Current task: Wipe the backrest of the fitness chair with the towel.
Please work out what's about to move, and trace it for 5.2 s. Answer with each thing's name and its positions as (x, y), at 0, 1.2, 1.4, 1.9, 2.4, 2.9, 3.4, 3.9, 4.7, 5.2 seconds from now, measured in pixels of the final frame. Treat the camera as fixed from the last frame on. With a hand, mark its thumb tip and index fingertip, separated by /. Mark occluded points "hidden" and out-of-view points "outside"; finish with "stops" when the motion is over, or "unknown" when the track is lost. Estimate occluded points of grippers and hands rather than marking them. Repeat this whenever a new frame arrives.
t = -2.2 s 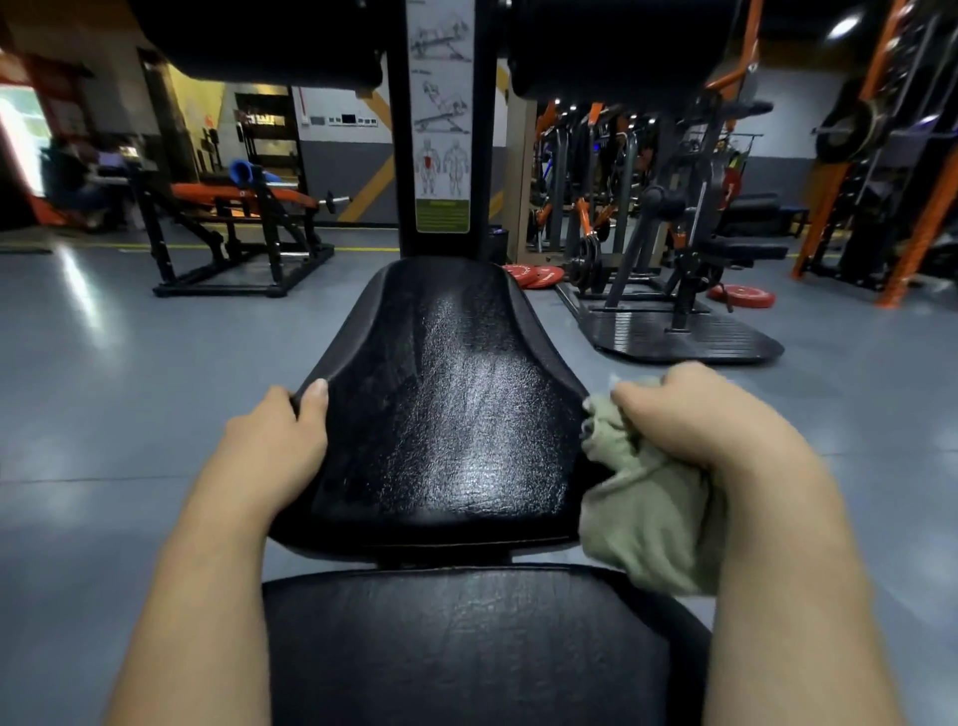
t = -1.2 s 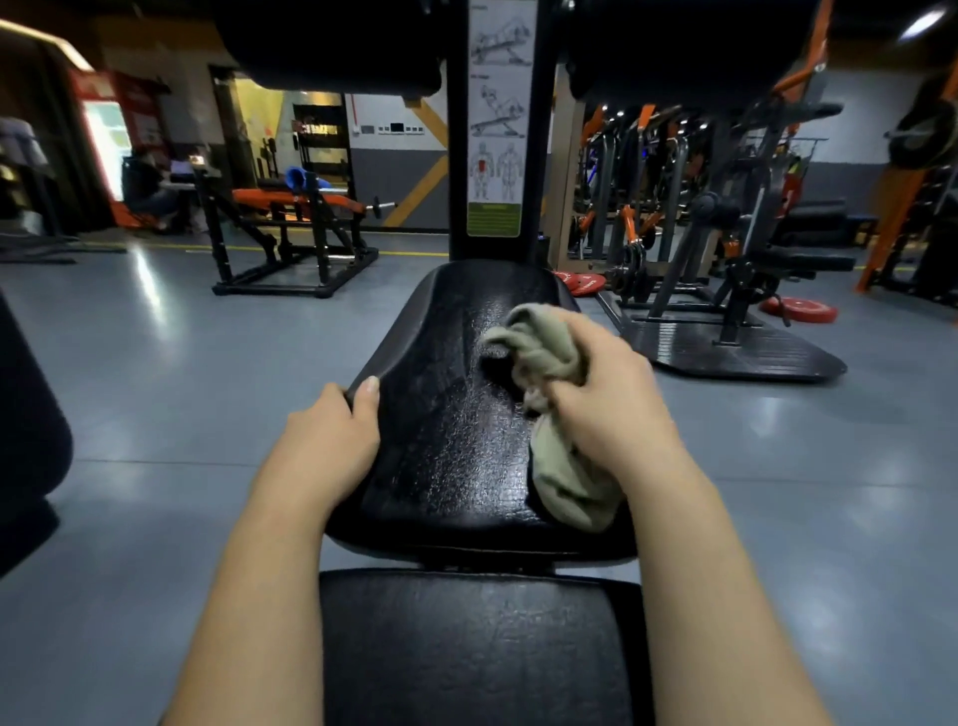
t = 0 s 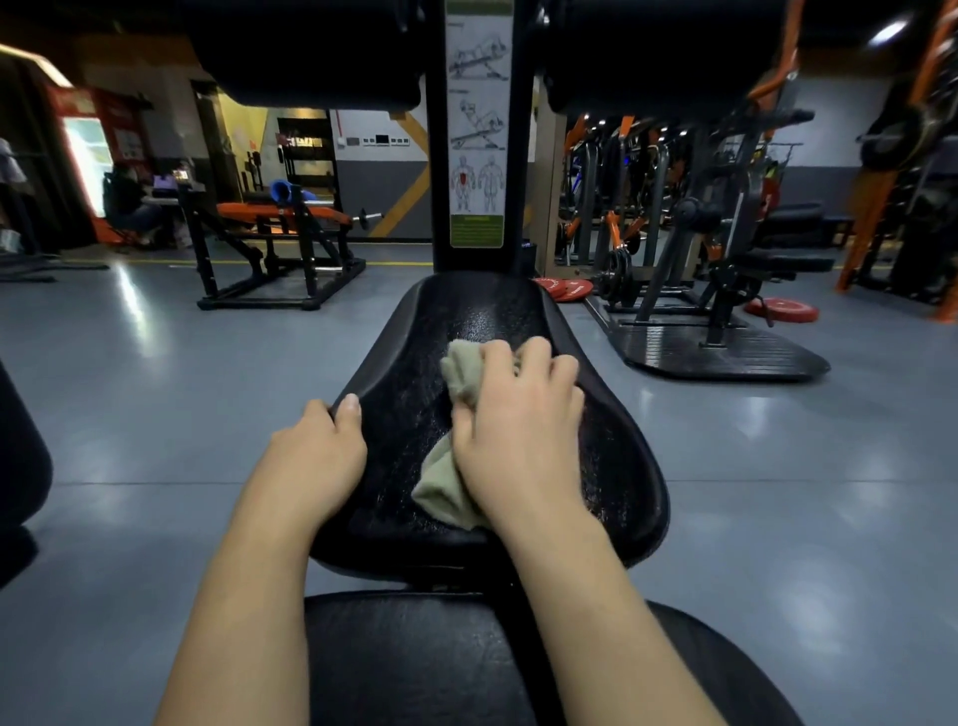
light green towel: (454, 442) (474, 423) (583, 421) (602, 418) (472, 417) (459, 348) (458, 279) (519, 279) (596, 438) (596, 480)
right hand: (461, 390)/(491, 357) (502, 392)/(499, 325) (624, 390)/(646, 369) (627, 376)/(629, 389) (486, 380)/(517, 307) (475, 317)/(486, 290) (462, 248)/(480, 247) (529, 269)/(563, 276) (614, 375)/(626, 399) (640, 421)/(634, 402)

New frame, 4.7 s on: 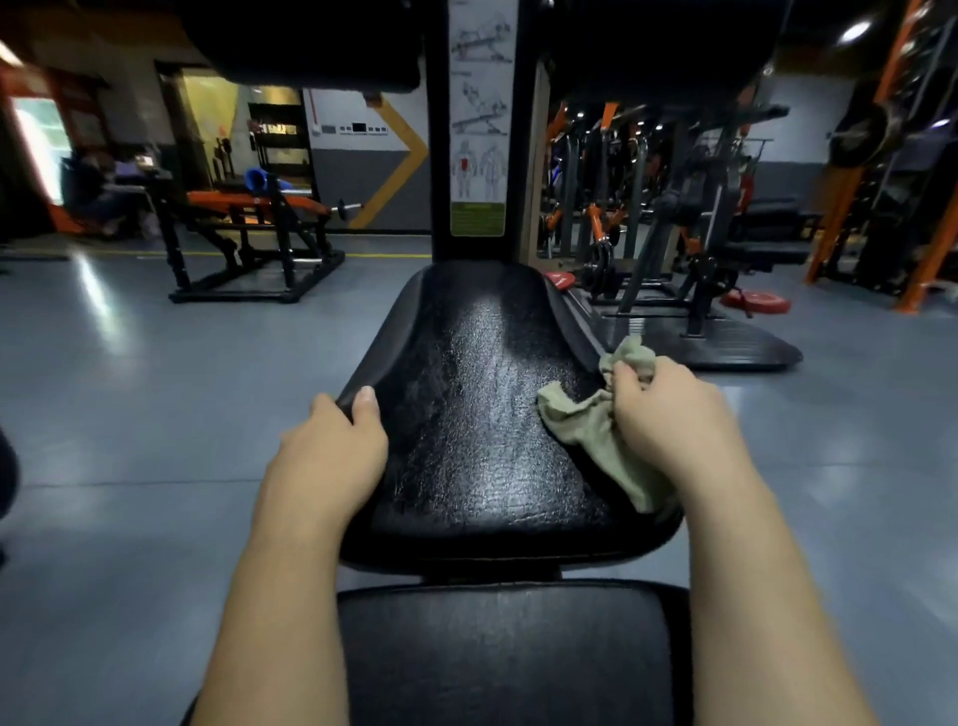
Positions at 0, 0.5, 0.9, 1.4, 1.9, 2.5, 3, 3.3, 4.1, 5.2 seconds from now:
light green towel: (605, 427) (608, 468) (618, 460) (636, 505) (623, 437) (619, 469) (554, 431) (495, 421) (561, 425) (483, 449)
left hand: (358, 388)/(338, 420) (359, 388)/(332, 418) (361, 386)/(330, 408) (357, 387)/(327, 414) (358, 386)/(329, 413) (357, 387)/(332, 416) (358, 386)/(333, 415) (359, 387)/(342, 417) (367, 379)/(350, 413) (415, 455)/(350, 434)
right hand: (624, 363)/(633, 387) (653, 409)/(643, 390) (645, 385)/(649, 374) (599, 592)/(626, 366) (636, 377)/(644, 351) (652, 397)/(654, 390) (540, 378)/(519, 357) (457, 421)/(462, 385) (554, 396)/(572, 413) (564, 431)/(567, 388)

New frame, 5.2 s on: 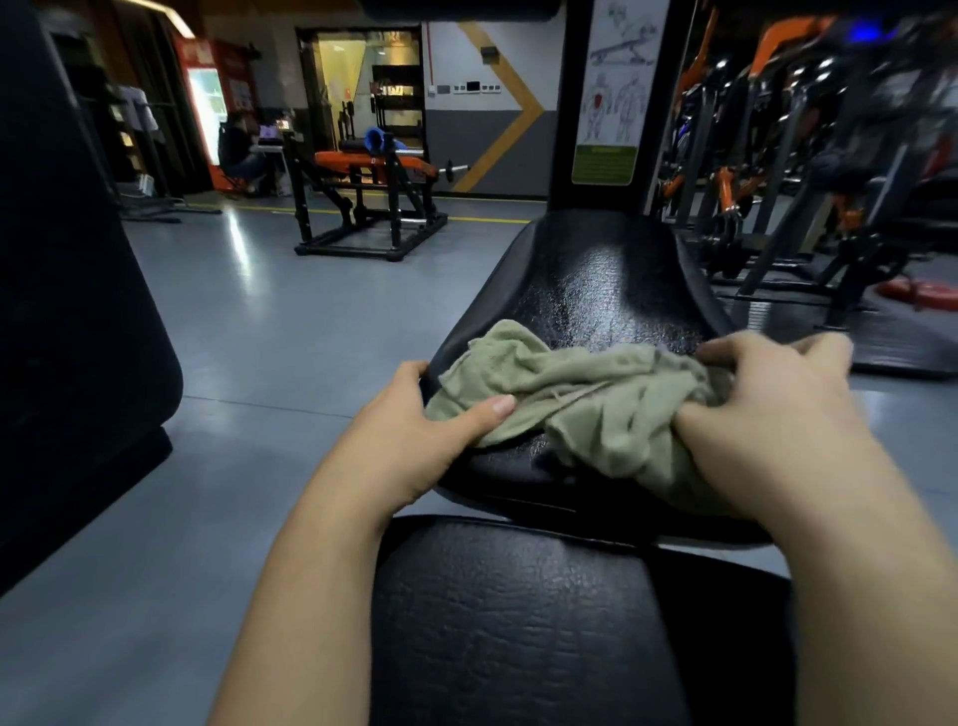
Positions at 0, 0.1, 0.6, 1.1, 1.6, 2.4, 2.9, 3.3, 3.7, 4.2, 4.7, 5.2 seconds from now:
light green towel: (591, 404) (578, 386) (480, 400) (434, 424) (394, 442) (409, 402) (599, 386) (397, 423) (614, 441) (397, 442) (620, 371) (559, 388)
left hand: (522, 398)/(458, 372) (533, 412)/(463, 375) (451, 405)/(429, 366) (397, 384)/(424, 376) (356, 322)/(413, 365) (363, 324)/(427, 365) (366, 321)/(431, 351) (344, 321)/(422, 353) (379, 319)/(435, 360) (372, 322)/(430, 372) (421, 357)/(440, 387) (409, 383)/(433, 388)
right hand: (688, 397)/(695, 351) (693, 364)/(699, 308) (479, 403)/(529, 361) (464, 403)/(484, 357) (425, 453)/(435, 408) (394, 428)/(418, 425) (658, 369)/(622, 335) (400, 470)/(397, 432) (595, 471)/(562, 437) (417, 450)/(386, 399) (626, 355)/(665, 312) (584, 362)/(593, 339)

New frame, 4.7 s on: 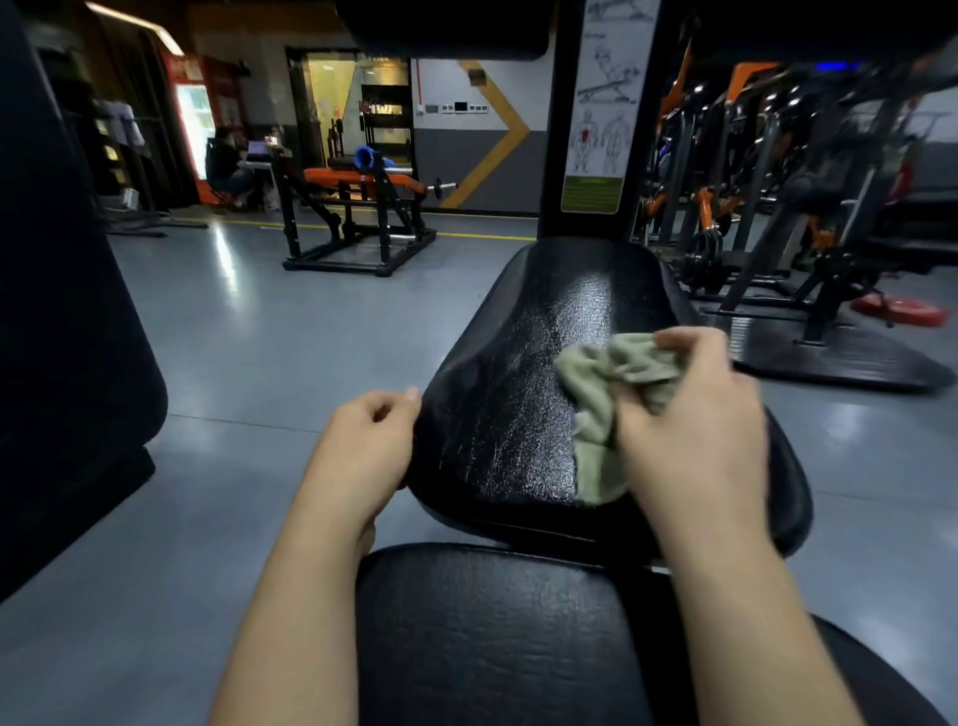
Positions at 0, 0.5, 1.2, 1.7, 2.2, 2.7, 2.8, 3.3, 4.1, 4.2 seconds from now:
light green towel: (611, 397) (553, 413) (463, 430) (522, 310) (511, 404) (560, 374) (556, 374) (451, 388) (550, 324) (536, 337)
left hand: (418, 383)/(436, 412) (405, 408)/(429, 413) (411, 394)/(445, 418) (415, 389)/(446, 431) (417, 388)/(452, 424) (428, 365)/(434, 408) (422, 361)/(445, 406) (404, 354)/(434, 400) (423, 305)/(444, 381) (425, 317)/(441, 384)
right hand: (617, 381)/(653, 340) (576, 388)/(585, 366) (451, 426)/(453, 392) (544, 279)/(545, 269) (523, 389)/(501, 367) (576, 339)/(565, 311) (559, 352)/(553, 327) (428, 362)/(422, 348) (551, 312)/(547, 299) (536, 329)/(528, 310)

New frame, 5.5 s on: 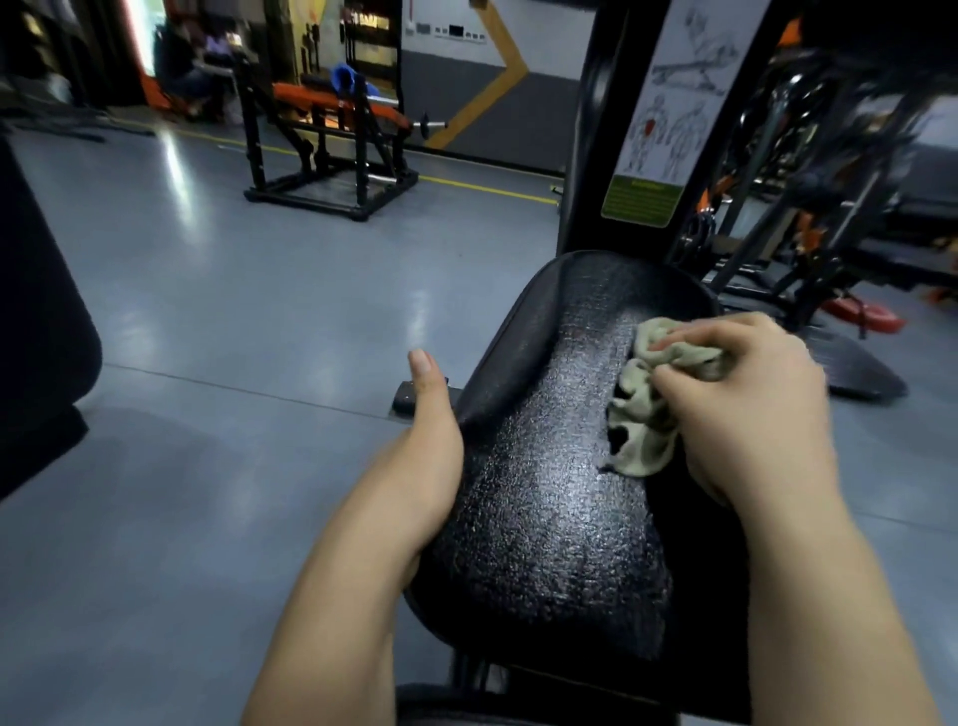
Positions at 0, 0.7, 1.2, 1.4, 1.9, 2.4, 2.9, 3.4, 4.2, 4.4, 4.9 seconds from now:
light green towel: (653, 389) (602, 378) (472, 463) (467, 449) (458, 439) (465, 454) (456, 491) (658, 369) (519, 372) (619, 327) (548, 352)
left hand: (428, 360)/(477, 434) (426, 341)/(528, 464) (299, 309)/(403, 399) (300, 308)/(406, 389) (289, 326)/(344, 339) (329, 323)/(371, 340) (355, 326)/(387, 347) (474, 350)/(487, 381) (495, 378)/(474, 401) (499, 378)/(478, 410) (501, 381)/(486, 440)
right hand: (656, 369)/(647, 351) (630, 355)/(617, 329) (480, 426)/(449, 404) (472, 415)/(447, 398) (476, 392)/(456, 367) (459, 469)/(429, 426) (420, 502)/(424, 466) (663, 334)/(675, 322) (530, 388)/(501, 361) (626, 343)/(614, 298) (560, 363)/(534, 332)

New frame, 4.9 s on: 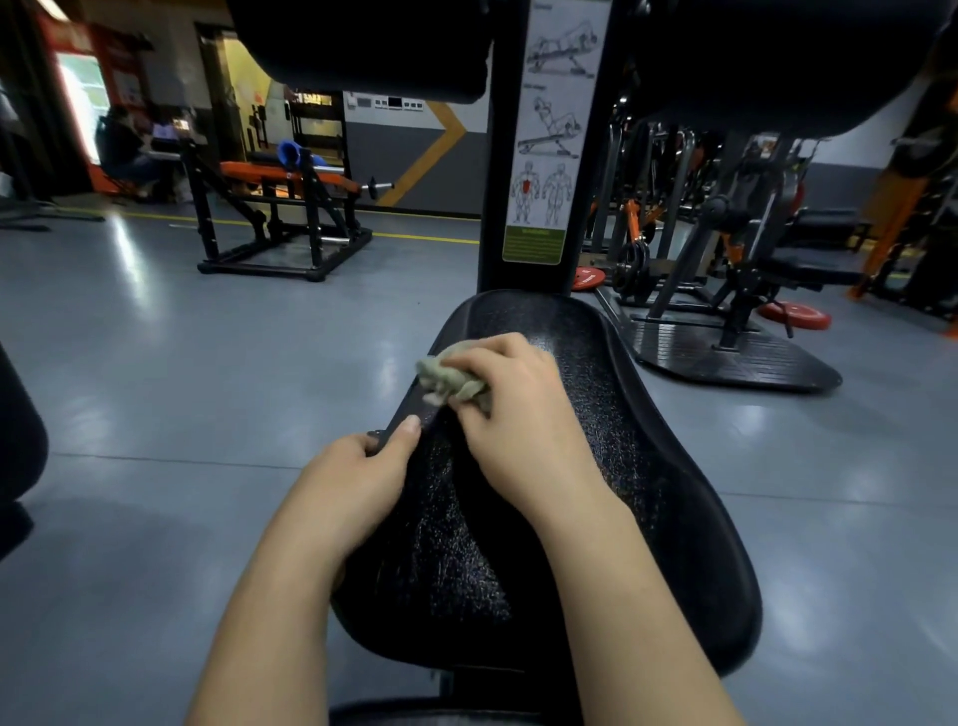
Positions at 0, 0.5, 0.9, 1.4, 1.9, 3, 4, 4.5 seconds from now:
light green towel: (452, 382) (447, 378) (460, 296) (425, 431) (435, 436) (418, 429) (422, 369) (414, 388)
left hand: (416, 412)/(410, 467) (412, 408)/(404, 449) (420, 417)/(398, 454) (436, 456)/(419, 457) (449, 468)/(420, 448) (365, 441)/(385, 464) (339, 444)/(355, 430) (336, 452)/(358, 420)
right hand: (463, 390)/(439, 366) (451, 386)/(424, 365) (451, 284)/(442, 293) (381, 424)/(378, 430) (432, 415)/(383, 400) (390, 429)/(351, 414) (395, 360)/(383, 346) (392, 387)/(397, 392)

